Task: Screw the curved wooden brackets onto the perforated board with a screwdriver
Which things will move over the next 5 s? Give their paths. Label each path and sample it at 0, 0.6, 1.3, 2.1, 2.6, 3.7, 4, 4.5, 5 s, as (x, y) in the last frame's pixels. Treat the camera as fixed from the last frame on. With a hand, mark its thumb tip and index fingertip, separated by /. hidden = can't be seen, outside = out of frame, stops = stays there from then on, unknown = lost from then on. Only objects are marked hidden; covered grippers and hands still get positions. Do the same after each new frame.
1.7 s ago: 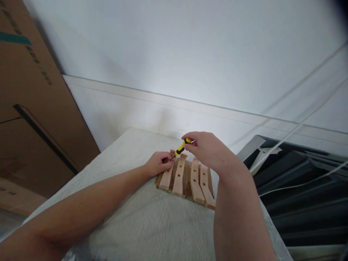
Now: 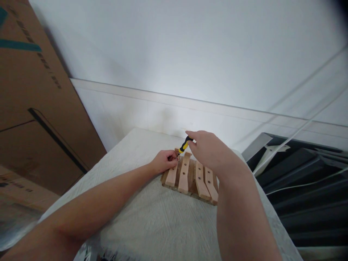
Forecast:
right hand: (190, 139)/(185, 138) (192, 138)/(187, 139) (185, 138)/(185, 140) (182, 138)/(182, 138) (186, 137)/(187, 139) (187, 135)/(182, 135) (182, 135)/(184, 133) (186, 136)/(179, 134) (182, 135)/(182, 137)

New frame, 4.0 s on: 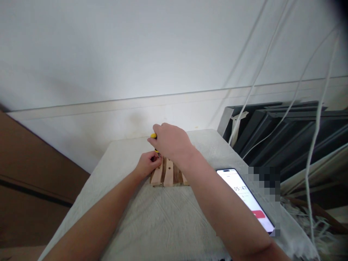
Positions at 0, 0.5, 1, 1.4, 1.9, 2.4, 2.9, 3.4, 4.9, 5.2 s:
right hand: (152, 138)/(155, 135) (156, 137)/(151, 138) (153, 138)/(155, 139) (151, 138)/(158, 136) (157, 138)/(155, 137) (154, 137)/(158, 139) (153, 139)/(150, 133) (152, 140)/(148, 138) (152, 142)/(148, 140) (155, 139)/(150, 137)

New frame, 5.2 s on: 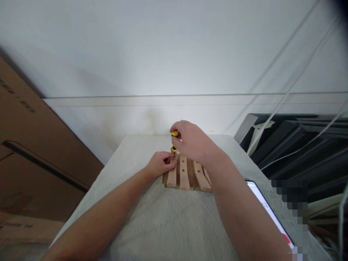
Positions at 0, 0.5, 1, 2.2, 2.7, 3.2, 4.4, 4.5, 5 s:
yellow and black screwdriver: (175, 144) (174, 144) (174, 145) (175, 144) (174, 145) (176, 147) (173, 144) (171, 144) (169, 148)
right hand: (176, 136)/(170, 134) (176, 137)/(170, 135) (175, 138)/(170, 136) (170, 137)/(175, 139) (170, 136)/(176, 137) (174, 136)/(181, 138) (171, 138)/(174, 134) (174, 138)/(169, 132) (167, 144)/(158, 138)

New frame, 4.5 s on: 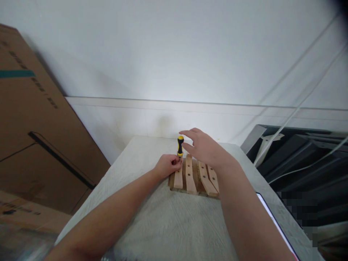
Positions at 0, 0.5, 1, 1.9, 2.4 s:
right hand: (184, 142)/(179, 136) (177, 147)/(168, 140) (182, 141)/(186, 144) (186, 140)/(188, 142) (186, 141)/(184, 137)

